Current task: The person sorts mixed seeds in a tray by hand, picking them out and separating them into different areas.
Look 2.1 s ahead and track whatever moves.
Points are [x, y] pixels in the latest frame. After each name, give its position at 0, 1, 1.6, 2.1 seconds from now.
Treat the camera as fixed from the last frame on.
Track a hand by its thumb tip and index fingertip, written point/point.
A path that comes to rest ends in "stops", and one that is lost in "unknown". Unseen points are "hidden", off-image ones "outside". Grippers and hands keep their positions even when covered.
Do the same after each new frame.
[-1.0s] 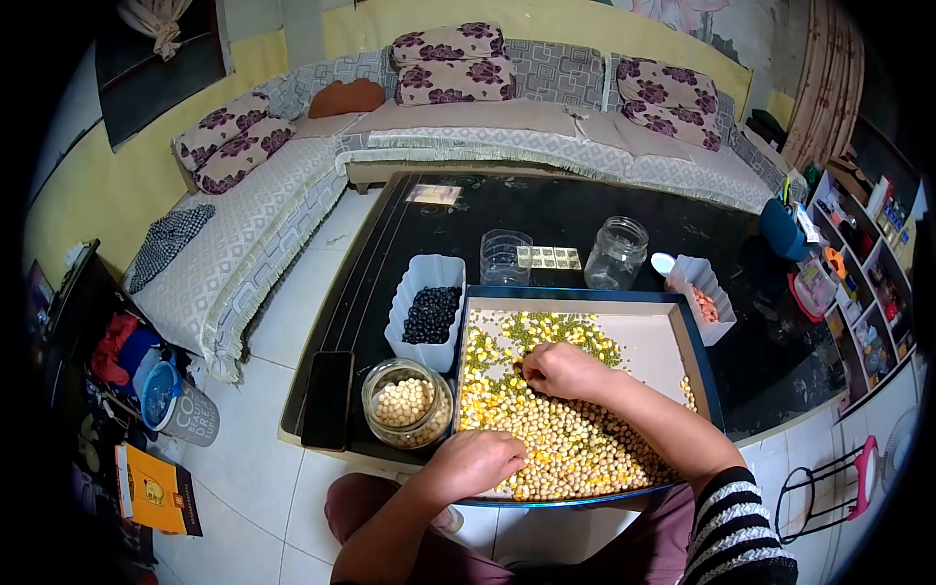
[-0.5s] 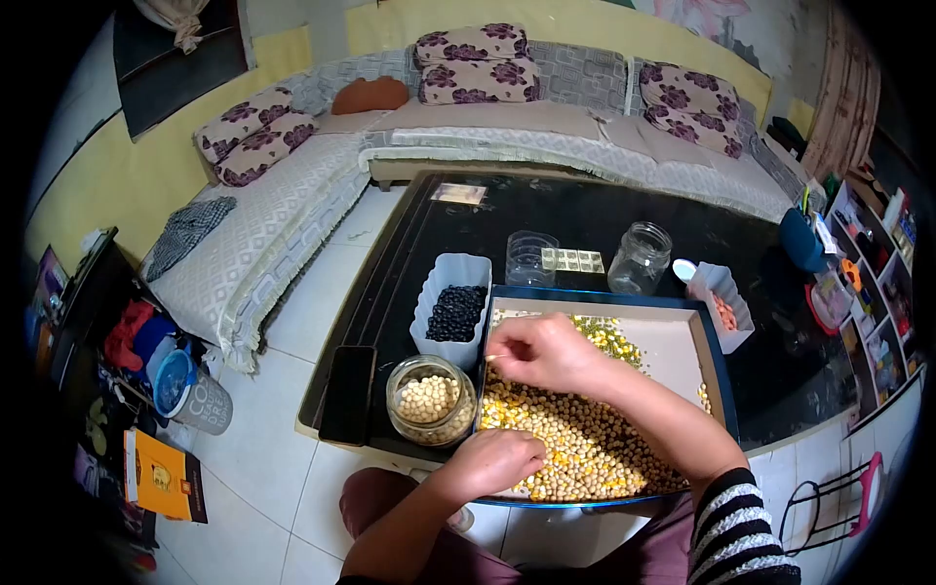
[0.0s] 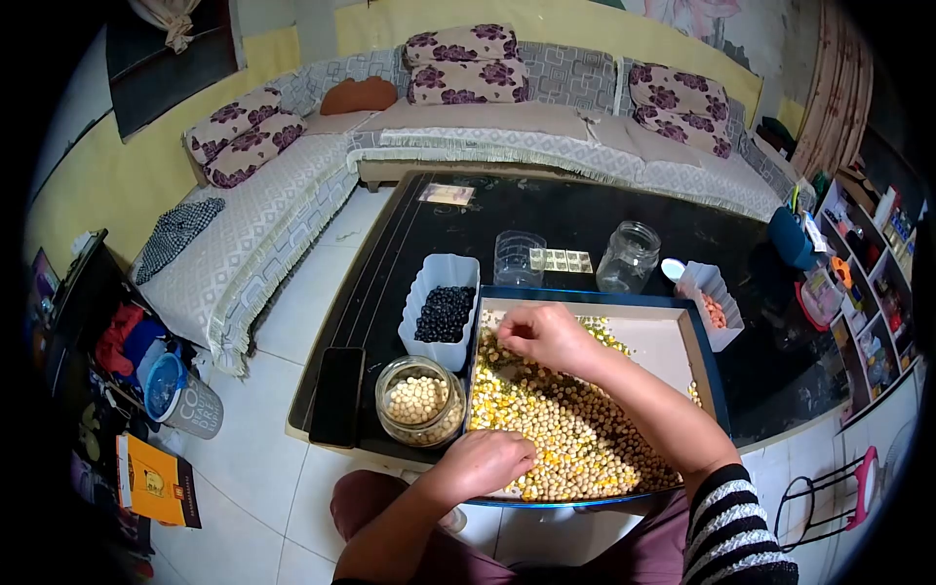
pinch of pale soybeans: hidden [517, 374] [507, 361] [440, 372]
right hand: [504, 342]/[503, 336] [521, 384]/[518, 378] [512, 372]/[509, 366] [456, 377]/[445, 363]

